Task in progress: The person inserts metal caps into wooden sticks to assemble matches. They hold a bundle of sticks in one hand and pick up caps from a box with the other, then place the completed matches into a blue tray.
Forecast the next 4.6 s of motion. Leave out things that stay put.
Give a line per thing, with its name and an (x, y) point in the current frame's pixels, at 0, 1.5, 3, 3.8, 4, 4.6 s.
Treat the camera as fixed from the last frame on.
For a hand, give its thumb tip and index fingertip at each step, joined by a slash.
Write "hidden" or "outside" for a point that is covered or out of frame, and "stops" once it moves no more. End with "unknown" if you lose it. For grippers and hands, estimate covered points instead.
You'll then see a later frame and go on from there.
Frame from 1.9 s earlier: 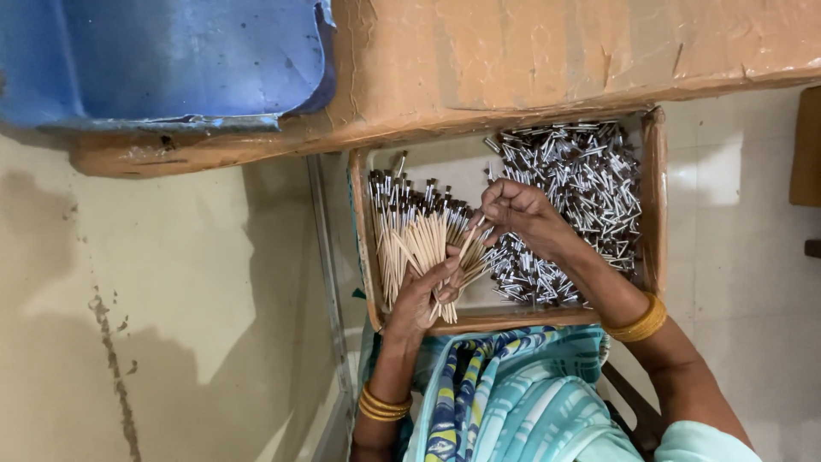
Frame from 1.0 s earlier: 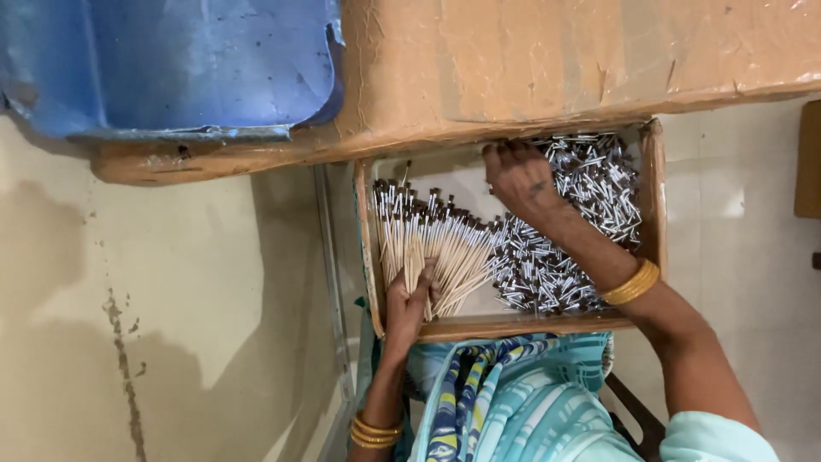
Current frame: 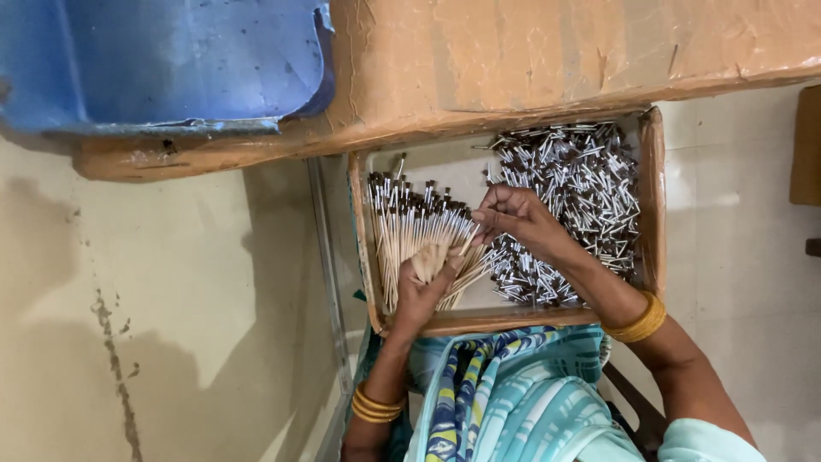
left hand: (457, 264)/(457, 255) (453, 267)/(460, 254) (440, 268)/(447, 261) (445, 274)/(452, 265) (434, 271)/(441, 265) (430, 271)/(437, 259)
right hand: (480, 213)/(480, 220) (481, 217)/(479, 222) (522, 154)/(519, 86) (605, 190)/(603, 152) (588, 188)/(587, 171) (503, 185)/(487, 174)

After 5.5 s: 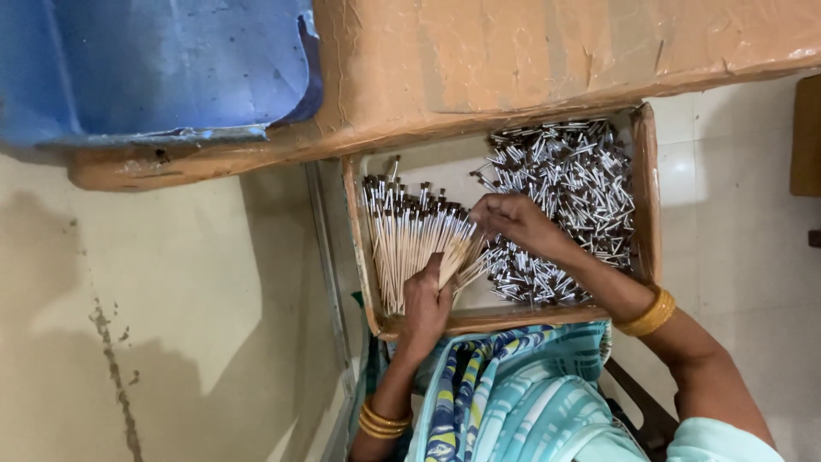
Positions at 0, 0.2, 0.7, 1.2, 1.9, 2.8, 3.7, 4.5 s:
bundle of wooden sticks: (448, 264) (418, 267) (419, 263) (455, 269) (419, 262) (425, 263) (426, 265) (435, 270)
left hand: (446, 275)/(448, 255) (420, 278)/(421, 266) (443, 266)/(449, 253) (453, 279)/(453, 254) (441, 265)/(446, 254) (431, 275)/(428, 258) (459, 268)/(460, 254) (429, 277)/(429, 247)
right hand: (477, 218)/(472, 223) (491, 174)/(479, 153) (479, 206)/(475, 208) (479, 229)/(478, 235) (476, 193)/(475, 195) (486, 191)/(484, 170) (474, 219)/(477, 221) (465, 204)/(472, 199)

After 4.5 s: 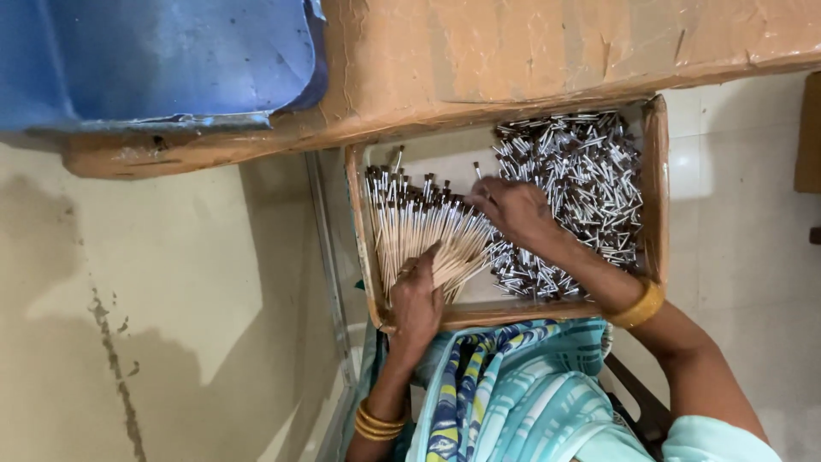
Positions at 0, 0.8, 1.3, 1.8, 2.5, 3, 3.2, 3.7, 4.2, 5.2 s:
bundle of wooden sticks: (439, 267) (428, 257) (455, 263) (410, 261) (431, 262) (444, 269) (420, 264) (424, 261) (447, 266) (417, 259)
metal cap with dark tip: (477, 171) (483, 217) (475, 230) hidden hidden hidden hidden hidden hidden hidden
metal cap with dark tip: hidden hidden hidden hidden (475, 167) (475, 167) (474, 180) (470, 217) (471, 225) hidden
left hand: (433, 273)/(434, 243) (451, 262)/(454, 248) (458, 271)/(459, 250) (430, 263)/(429, 248) (453, 265)/(463, 254) (435, 276)/(437, 248) (435, 272)/(439, 264) (446, 265)/(454, 252) (454, 268)/(457, 258) (430, 265)/(437, 257)
right hand: (472, 200)/(479, 195) (490, 203)/(487, 204) (478, 218)/(482, 222) (482, 157)/(491, 153) (489, 211)/(486, 214) (474, 205)/(482, 199) (492, 180)/(487, 167) (479, 207)/(474, 207) (478, 220)/(478, 221) (501, 165)/(500, 150)

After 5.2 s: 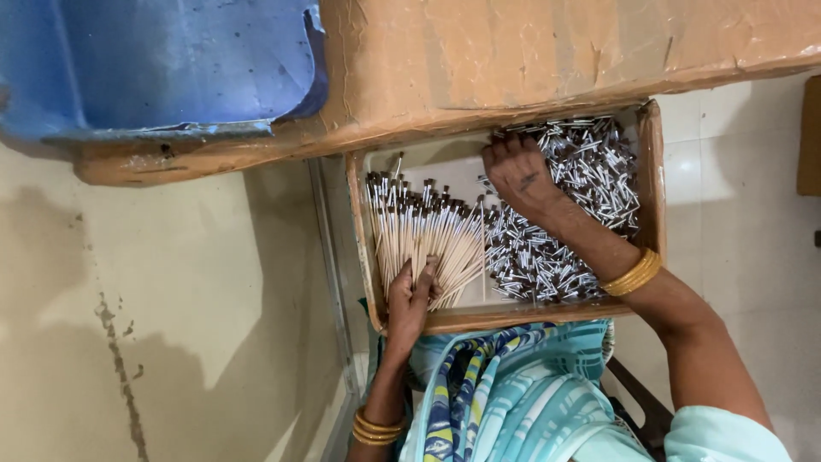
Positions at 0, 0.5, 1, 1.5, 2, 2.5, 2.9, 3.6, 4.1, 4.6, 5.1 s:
bundle of wooden sticks: (418, 262) (422, 267) (441, 264) (430, 272) (426, 265) (433, 270) (449, 274) (425, 265) (436, 265) (423, 269) (430, 264)
metal cap with dark tip: hidden hidden hidden hidden (479, 207) (485, 235) hidden hidden hidden hidden hidden
metal cap with dark tip: hidden hidden hidden hidden hidden hidden hidden (481, 177) (484, 228) hidden hidden
left hand: (431, 268)/(438, 259) (442, 269)/(440, 283) (465, 269)/(472, 262) (428, 282)/(432, 258) (451, 268)/(457, 250) (457, 275)/(463, 268) (438, 281)/(437, 257) (450, 266)/(458, 247) (462, 265)/(467, 253) (433, 283)/(436, 263) (445, 264)/(442, 257)
right hand: (500, 168)/(498, 154) (494, 160)/(496, 149) (492, 224)/(489, 227) (496, 194)/(488, 179) (486, 196)/(483, 200) (488, 225)/(486, 229) (480, 206)/(472, 206) (484, 175)/(486, 170) (485, 217)/(484, 221) (512, 169)/(503, 151) (502, 163)/(483, 152)

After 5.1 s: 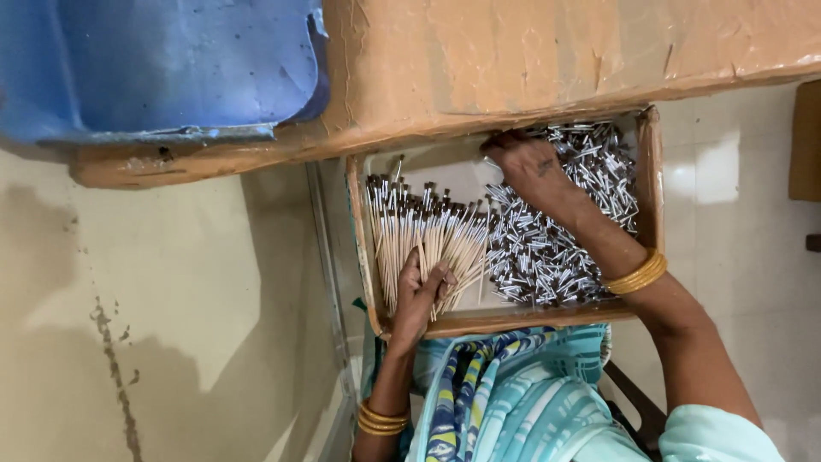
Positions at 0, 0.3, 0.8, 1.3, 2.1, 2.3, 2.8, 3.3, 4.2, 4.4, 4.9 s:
bundle of wooden sticks: (430, 262) (429, 261) (434, 267) (455, 265) (422, 260) (426, 264) (437, 265) (420, 267) (431, 264) (444, 265) (425, 267)
metal cap with dark tip: hidden hidden (473, 215) (481, 233) hidden hidden hidden hidden hidden hidden hidden
left hand: (445, 262)/(442, 255) (447, 265)/(440, 246) (452, 262)/(459, 250) (462, 273)/(460, 255) (435, 262)/(435, 251) (446, 265)/(445, 250) (455, 265)/(461, 254) (415, 273)/(411, 251) (451, 266)/(458, 254) (455, 269)/(456, 262) (435, 266)/(444, 255)
right hand: (505, 163)/(486, 151) (498, 176)/(488, 164) (482, 201)/(479, 202) (484, 222)/(483, 226) (497, 166)/(487, 148) (482, 163)/(488, 157) (480, 219)/(479, 222) (482, 171)/(490, 164) (472, 222)/(471, 227) (468, 233)/(467, 239) (485, 169)/(488, 166)

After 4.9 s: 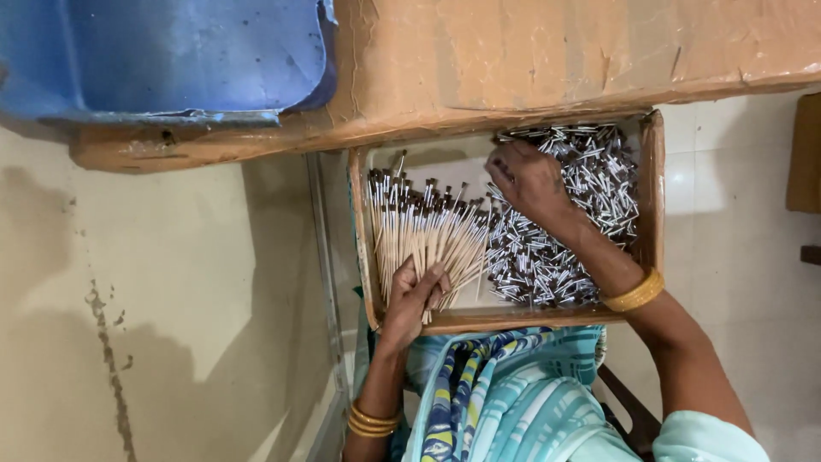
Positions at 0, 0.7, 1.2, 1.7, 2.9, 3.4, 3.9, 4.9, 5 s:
bundle of wooden sticks: (427, 264) (436, 267) (421, 263) (429, 263) (462, 258) (425, 257) (442, 262) (463, 258) (450, 256)
left hand: (438, 264)/(446, 253) (459, 269)/(472, 258) (431, 269)/(437, 256) (446, 260)/(452, 244) (454, 275)/(459, 247) (433, 259)/(447, 251) (460, 267)/(463, 246) (452, 273)/(459, 251) (443, 263)/(452, 236)
right hand: (490, 167)/(493, 164) (486, 221)/(485, 227) (514, 171)/(510, 166) (493, 173)/(492, 165) (488, 215)/(484, 223) (512, 184)/(499, 165) (524, 191)/(527, 186) (487, 232)/(488, 230) (488, 206)/(490, 195)

